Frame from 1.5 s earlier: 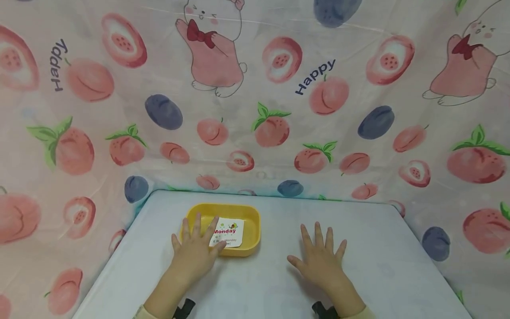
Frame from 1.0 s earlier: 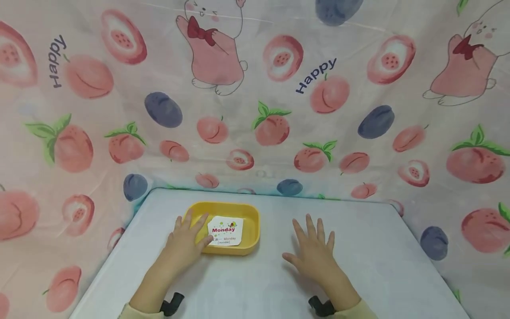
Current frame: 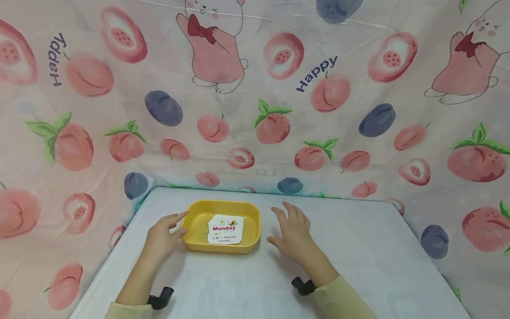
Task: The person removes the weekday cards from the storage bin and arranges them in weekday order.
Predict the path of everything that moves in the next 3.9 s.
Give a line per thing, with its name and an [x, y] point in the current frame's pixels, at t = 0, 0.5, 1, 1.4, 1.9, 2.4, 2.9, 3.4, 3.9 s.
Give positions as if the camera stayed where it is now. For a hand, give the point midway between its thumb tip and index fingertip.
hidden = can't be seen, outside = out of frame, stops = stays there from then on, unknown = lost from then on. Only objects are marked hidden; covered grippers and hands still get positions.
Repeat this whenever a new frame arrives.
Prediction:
right hand: [271, 223] [256, 223] [240, 223] [232, 223] [224, 224] stops

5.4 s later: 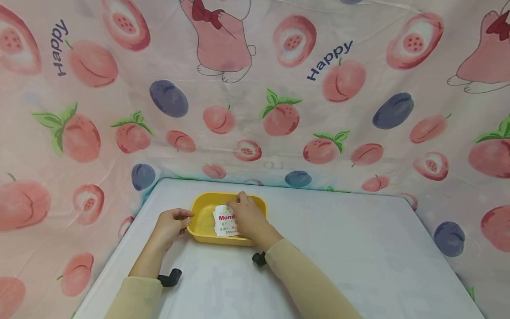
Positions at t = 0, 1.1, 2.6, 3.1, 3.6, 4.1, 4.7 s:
white Monday card: [230, 220] [232, 218] [265, 203] [279, 203] [286, 208] [286, 214] [284, 215]
right hand: [233, 212] [238, 206] [273, 192] [287, 192] [294, 197] [292, 203] [290, 206]

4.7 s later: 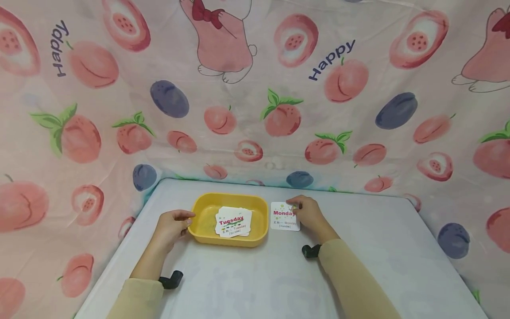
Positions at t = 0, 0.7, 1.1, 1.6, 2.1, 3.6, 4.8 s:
right hand: [292, 206] [291, 206] [292, 202] [295, 200] [288, 194] [251, 202] [231, 217]

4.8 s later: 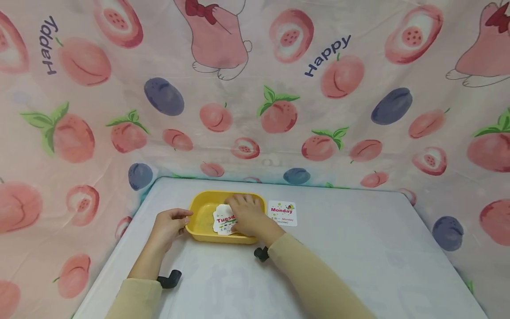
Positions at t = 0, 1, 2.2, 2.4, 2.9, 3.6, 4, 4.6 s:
right hand: [229, 215] [228, 218] [228, 219] [228, 220] [228, 218] [232, 210] [233, 209] [235, 203]

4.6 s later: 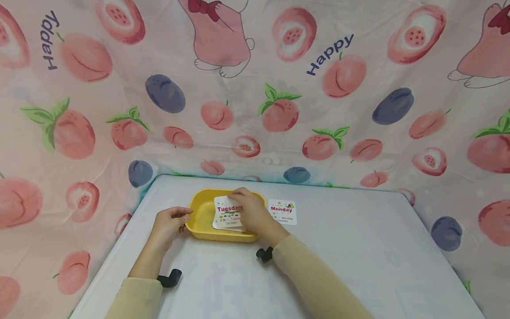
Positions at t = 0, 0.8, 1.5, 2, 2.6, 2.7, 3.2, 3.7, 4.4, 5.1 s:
white Tuesday card: [230, 212] [243, 205] [267, 198] [283, 200] [298, 207] [302, 208] [311, 212] stops
right hand: [235, 202] [249, 195] [274, 189] [291, 190] [306, 196] [309, 197] [316, 202] [318, 205] stops

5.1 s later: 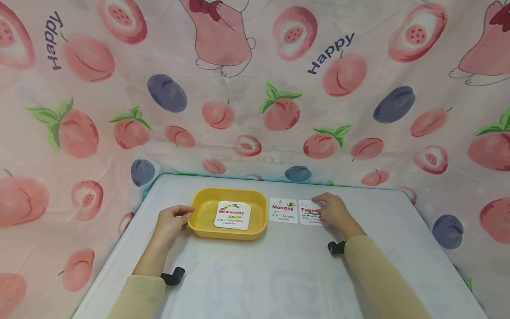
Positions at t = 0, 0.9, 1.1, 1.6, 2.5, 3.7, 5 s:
right hand: [317, 205] [316, 204] [315, 201] [308, 196] [292, 196] [270, 193] [240, 201]

